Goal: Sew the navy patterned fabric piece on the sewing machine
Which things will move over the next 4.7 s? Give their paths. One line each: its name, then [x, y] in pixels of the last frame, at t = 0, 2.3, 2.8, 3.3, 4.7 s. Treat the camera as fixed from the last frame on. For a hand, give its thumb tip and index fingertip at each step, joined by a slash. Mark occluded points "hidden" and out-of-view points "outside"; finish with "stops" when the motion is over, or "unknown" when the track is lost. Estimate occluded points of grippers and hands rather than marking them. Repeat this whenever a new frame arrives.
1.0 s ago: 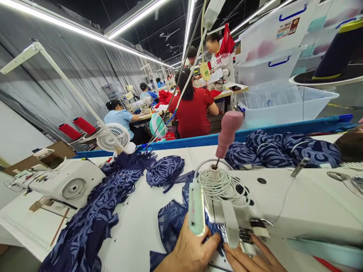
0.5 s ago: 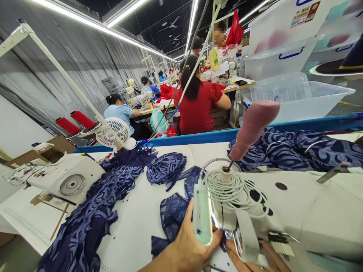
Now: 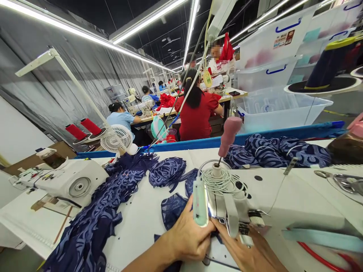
left hand: [210, 236]/[213, 233] [216, 230]/[220, 231] [219, 230]/[221, 225] [214, 227]/[218, 224] [215, 227]/[218, 230]

